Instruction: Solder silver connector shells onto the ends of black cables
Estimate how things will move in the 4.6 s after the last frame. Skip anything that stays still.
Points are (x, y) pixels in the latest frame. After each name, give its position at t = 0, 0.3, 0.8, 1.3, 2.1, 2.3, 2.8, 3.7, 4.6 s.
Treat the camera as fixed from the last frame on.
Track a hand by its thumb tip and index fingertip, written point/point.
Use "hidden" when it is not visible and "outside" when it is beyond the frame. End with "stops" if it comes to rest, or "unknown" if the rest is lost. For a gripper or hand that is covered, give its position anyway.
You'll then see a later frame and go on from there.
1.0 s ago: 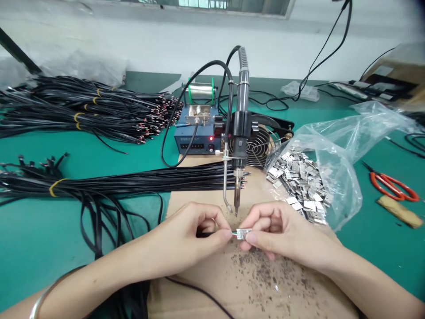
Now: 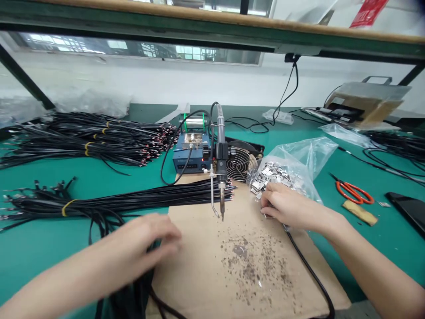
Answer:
black flat cable: hidden hidden hidden (200, 308) (184, 270) (206, 228) (201, 224) stops
silver connector shell: hidden hidden (289, 209) (249, 274) (251, 245) (243, 234) (225, 220) stops
left hand: (175, 228)/(175, 233) (168, 202)/(165, 209) unknown
right hand: (265, 206)/(267, 212) (266, 204)/(264, 211) (288, 213)/(280, 213) (244, 271)/(251, 284) (240, 244)/(246, 259) (240, 237)/(240, 237) (220, 224)/(225, 219) (222, 224)/(224, 220) (225, 220)/(226, 220)

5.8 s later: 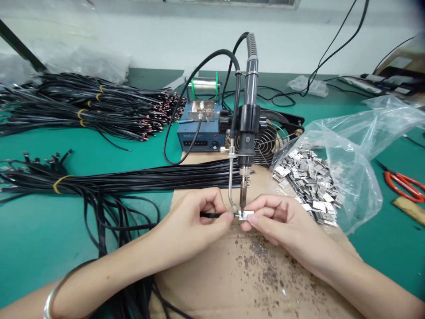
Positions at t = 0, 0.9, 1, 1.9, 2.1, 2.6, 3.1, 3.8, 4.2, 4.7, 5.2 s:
black flat cable: (210, 214) (209, 215) (209, 215) (211, 217) (211, 217) (209, 217) (210, 219) (210, 222) (210, 223) (212, 240) (214, 253)
silver connector shell: (246, 215) (247, 216) (246, 216) (246, 217) (246, 217) (246, 218) (248, 218) (248, 219) (244, 222) (255, 248) (263, 270)
left hand: (232, 214)/(221, 222) (233, 213)/(220, 221) (231, 215)/(220, 223) (233, 216)/(230, 226) (233, 215)/(229, 226) (233, 216)/(231, 227) (235, 218)/(230, 230) (235, 217)/(231, 229) (232, 221)/(228, 231) (237, 243)/(233, 256) (239, 259)/(227, 270)
right hand: (240, 220)/(242, 215) (244, 217)/(244, 217) (242, 220)/(243, 218) (241, 218)/(243, 215) (242, 217)/(244, 217) (243, 219)/(246, 220) (241, 220)/(244, 221) (244, 221)/(245, 222) (238, 226)/(241, 223) (256, 266)/(257, 252) (275, 314)/(270, 273)

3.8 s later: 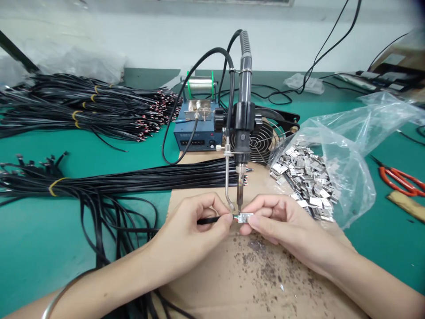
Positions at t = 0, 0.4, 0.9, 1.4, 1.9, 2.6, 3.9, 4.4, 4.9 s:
black flat cable: (207, 221) (208, 222) (210, 239) (212, 251) (203, 262) (203, 270) hidden hidden hidden
silver connector shell: (245, 217) (241, 220) (252, 245) (260, 267) (250, 266) (256, 272) hidden hidden hidden
black flat cable: hidden hidden hidden hidden hidden hidden hidden (114, 149) (156, 197)
silver connector shell: hidden hidden hidden hidden hidden hidden (301, 212) (335, 233) (276, 286)
left hand: (233, 215)/(229, 227) (230, 219)/(225, 229) (235, 241)/(230, 254) (237, 257)/(224, 267) (229, 262)/(221, 280) (233, 269)/(222, 290) (159, 182)/(155, 189) (122, 163)/(122, 169) unknown
right hand: (241, 219)/(242, 220) (235, 224)/(238, 221) (253, 262)/(254, 249) (272, 309)/(267, 269) (286, 213)/(286, 217) (251, 263)/(265, 298) (302, 202)/(295, 208) (337, 235)/(336, 244) (270, 278)/(271, 290)

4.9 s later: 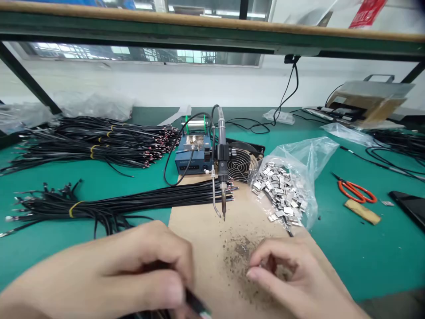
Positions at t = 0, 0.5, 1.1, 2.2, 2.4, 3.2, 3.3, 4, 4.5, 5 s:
black flat cable: (163, 211) (213, 266) (195, 265) (208, 253) (202, 230) (202, 224) stops
silver connector shell: (251, 271) (237, 268) hidden (232, 260) (239, 228) (227, 218) stops
right hand: (246, 265)/(248, 276) (220, 265)/(229, 271) (213, 251)/(222, 271) (223, 256)/(226, 264) (234, 233)/(234, 232) (222, 222)/(225, 217) (223, 222)/(225, 217) (226, 218)/(226, 217) (225, 221)/(226, 217) (224, 224)/(225, 221)

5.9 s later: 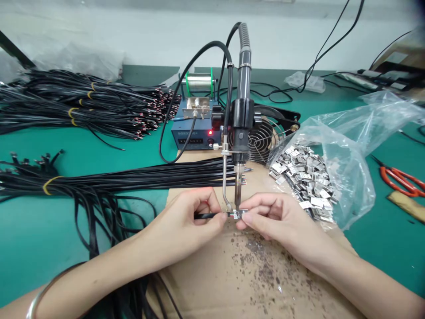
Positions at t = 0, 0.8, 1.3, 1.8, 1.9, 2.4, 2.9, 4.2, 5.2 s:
black flat cable: (205, 215) (204, 218) (205, 217) (205, 217) (205, 217) (205, 217) (204, 217) (206, 233) hidden
silver connector shell: (240, 214) (243, 215) (241, 214) (243, 214) (243, 214) (241, 215) (241, 216) (247, 235) hidden
left hand: (225, 216)/(218, 224) (229, 214)/(224, 226) (228, 215)/(224, 225) (229, 214)/(225, 225) (228, 214)/(224, 226) (226, 215)/(223, 226) (227, 214)/(224, 225) (235, 232)/(228, 244) (164, 203)/(164, 203)
right hand: (234, 222)/(237, 212) (237, 216)/(238, 216) (234, 224)/(237, 213) (239, 214)/(238, 211) (238, 217)/(238, 211) (236, 224)/(236, 214) (236, 225)/(238, 216) (243, 243)/(241, 241) (293, 204)/(284, 209)

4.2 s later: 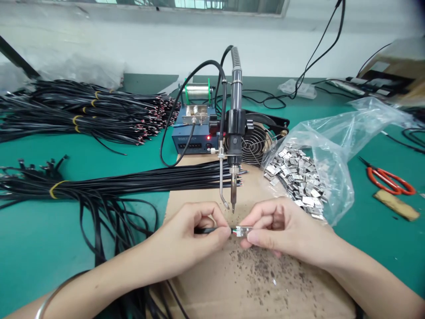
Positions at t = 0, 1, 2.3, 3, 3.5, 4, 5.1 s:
black flat cable: hidden hidden hidden (213, 265) (212, 265) (208, 242) (204, 214)
silver connector shell: hidden (280, 206) (251, 279) (264, 253) (244, 275) hidden (235, 209)
left hand: (231, 229)/(225, 240) (166, 204)/(165, 204) unknown
right hand: (239, 238)/(237, 236) (286, 203)/(279, 208) (229, 282)/(232, 282) (252, 252)/(262, 264) (217, 272)/(230, 275) unknown

